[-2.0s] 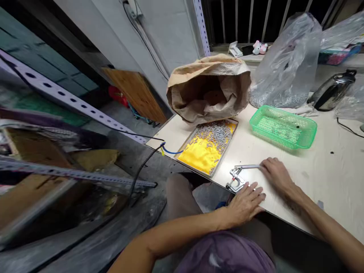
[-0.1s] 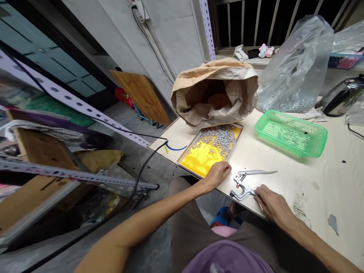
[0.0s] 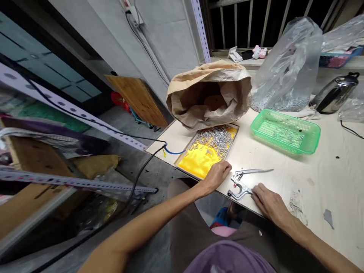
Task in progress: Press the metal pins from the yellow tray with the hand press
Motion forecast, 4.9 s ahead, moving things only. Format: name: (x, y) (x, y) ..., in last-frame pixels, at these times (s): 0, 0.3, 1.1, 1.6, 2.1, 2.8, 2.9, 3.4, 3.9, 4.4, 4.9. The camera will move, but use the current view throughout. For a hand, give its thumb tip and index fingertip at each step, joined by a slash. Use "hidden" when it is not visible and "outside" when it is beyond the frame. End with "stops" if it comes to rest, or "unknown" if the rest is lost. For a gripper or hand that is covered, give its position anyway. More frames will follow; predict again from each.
silver hand press pliers: (243, 184) (245, 183) (246, 186) (246, 186) (246, 181) (246, 181) (247, 182) (255, 184) (249, 181) (234, 187) (218, 187)
small metal pin: (231, 168) (233, 166) (234, 177) (235, 185) (233, 190) (232, 191) (234, 187) hidden hidden hidden hidden
left hand: (229, 168)/(231, 171) (231, 165)/(233, 167) (256, 243)/(259, 246) (235, 183)/(233, 188) (234, 190)/(231, 192) (233, 190)/(229, 195) (235, 184)/(233, 184) (250, 191)/(251, 181) (250, 190)/(254, 182) (259, 212)/(260, 197) (225, 180)/(229, 179)
right hand: (253, 191)/(253, 195) (254, 192)/(253, 195) (253, 192)/(252, 191) (254, 192)/(254, 195) (254, 192)/(254, 195) (253, 193)/(254, 176) (254, 192)/(253, 177) (254, 191)/(253, 181) (254, 190)/(253, 176) (233, 186)/(231, 186) (227, 170)/(222, 174)

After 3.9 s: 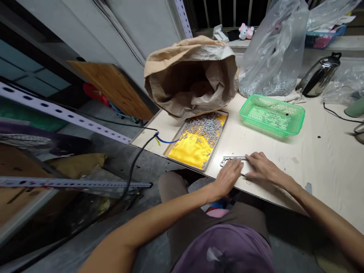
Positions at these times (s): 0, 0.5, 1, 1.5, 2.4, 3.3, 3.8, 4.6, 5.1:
silver hand press pliers: (236, 162) (222, 169) (204, 168) (204, 158) (204, 158) (222, 166) (230, 164) stops
small metal pin: hidden hidden hidden hidden (192, 141) (217, 165) (223, 171) stops
left hand: (241, 174)/(244, 166) (249, 192)/(251, 179) (216, 166)/(220, 164) (199, 140)/(197, 141) (193, 141)/(194, 146) (216, 166)/(217, 168) (222, 173)/(222, 176) (224, 174)/(222, 177) (225, 174)/(222, 178)
right hand: (244, 173)/(243, 160) (225, 171)/(222, 171) (218, 156)/(213, 160) (210, 169)/(203, 174) (190, 139)/(191, 143) (239, 174)/(236, 172) (243, 173)/(241, 177) (242, 175)/(239, 150) (243, 174)/(240, 151)

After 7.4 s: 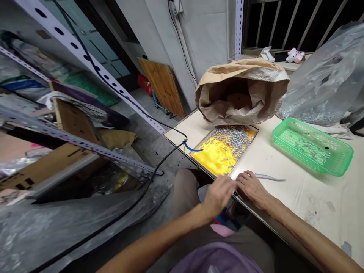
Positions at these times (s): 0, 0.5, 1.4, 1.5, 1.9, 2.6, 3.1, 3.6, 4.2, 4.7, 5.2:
silver hand press pliers: (248, 186) (252, 191) (256, 189) (256, 189) (256, 189) (270, 195) (277, 196) (258, 192) (254, 184) (249, 180) (249, 180)
small metal pin: hidden (232, 161) (242, 193) (242, 193) (242, 194) hidden hidden hidden hidden hidden hidden
left hand: (234, 187)/(237, 186) (231, 163)/(232, 166) (243, 194)/(240, 198) (242, 194)/(240, 198) (242, 194)/(239, 198) (259, 201)/(267, 185) (263, 198)/(262, 194) (269, 221)/(273, 208) (232, 183)/(236, 183) (224, 150)/(224, 153) (226, 154)/(227, 157)
right hand: (234, 184)/(233, 185) (283, 162)/(280, 161) (262, 200)/(262, 204) (262, 200)/(261, 203) (260, 203)/(264, 175) (264, 201)/(264, 186) (266, 199)/(267, 201) (277, 183)/(276, 183) (236, 187)/(237, 189) (231, 187)/(233, 190) (230, 153)/(229, 152)

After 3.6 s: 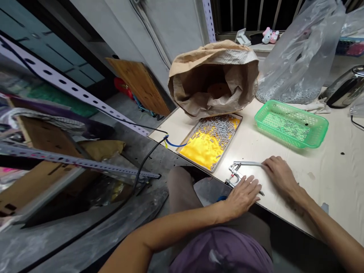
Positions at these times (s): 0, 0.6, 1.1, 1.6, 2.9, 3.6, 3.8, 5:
silver hand press pliers: (238, 173) (228, 165) (217, 161) (217, 161) (240, 172) (246, 175) stops
small metal pin: hidden hidden hidden (214, 144) (211, 162) (234, 174) (238, 178) (237, 181)
left hand: (258, 198)/(261, 187) (218, 170)/(222, 170) (210, 142)/(212, 144) (212, 144)/(213, 147) (212, 163)/(211, 166) (233, 174)/(233, 178) (237, 178)/(236, 182) (235, 182)/(235, 185)
right hand: (263, 163)/(263, 164) (225, 174)/(227, 176) (221, 175)/(223, 177) (214, 142)/(214, 142) (229, 182)/(231, 184) (279, 132)/(276, 127) (266, 164)/(261, 163) (258, 185)/(254, 187)

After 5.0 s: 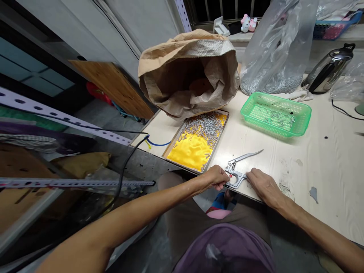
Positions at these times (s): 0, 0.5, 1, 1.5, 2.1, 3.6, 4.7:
silver hand press pliers: (238, 171) (237, 171) (237, 172) (247, 172) (234, 171) stops
left hand: (228, 180)/(227, 183) (231, 180)/(227, 182) (229, 179)/(225, 185) (246, 179)/(249, 166) (250, 191)/(254, 180) (221, 172)/(221, 175) (225, 179)/(224, 180)
right hand: (251, 179)/(247, 181) (247, 178)/(246, 175) (249, 179)/(249, 161) (253, 179)/(251, 168) (255, 166)/(252, 162) (242, 178)/(242, 182) (245, 180)/(241, 180)

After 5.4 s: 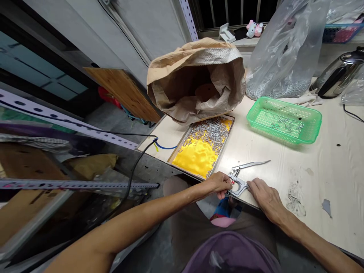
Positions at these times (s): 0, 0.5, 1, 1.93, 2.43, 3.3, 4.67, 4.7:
silver hand press pliers: (240, 178) (240, 179) (241, 180) (256, 177) (249, 179) stops
left hand: (232, 189)/(231, 189) (231, 188)/(231, 188) (233, 184)/(230, 187) (254, 181)/(252, 179) (241, 178)/(243, 169) (243, 168)/(239, 163) (196, 138)/(197, 142) (195, 139)/(196, 143)
right hand: (252, 189)/(246, 187) (247, 188)/(248, 166) (248, 185)/(248, 169) (252, 181)/(256, 183) (257, 182)/(258, 171) (259, 185)/(258, 186) (260, 189)/(254, 183) (260, 189)/(254, 183)

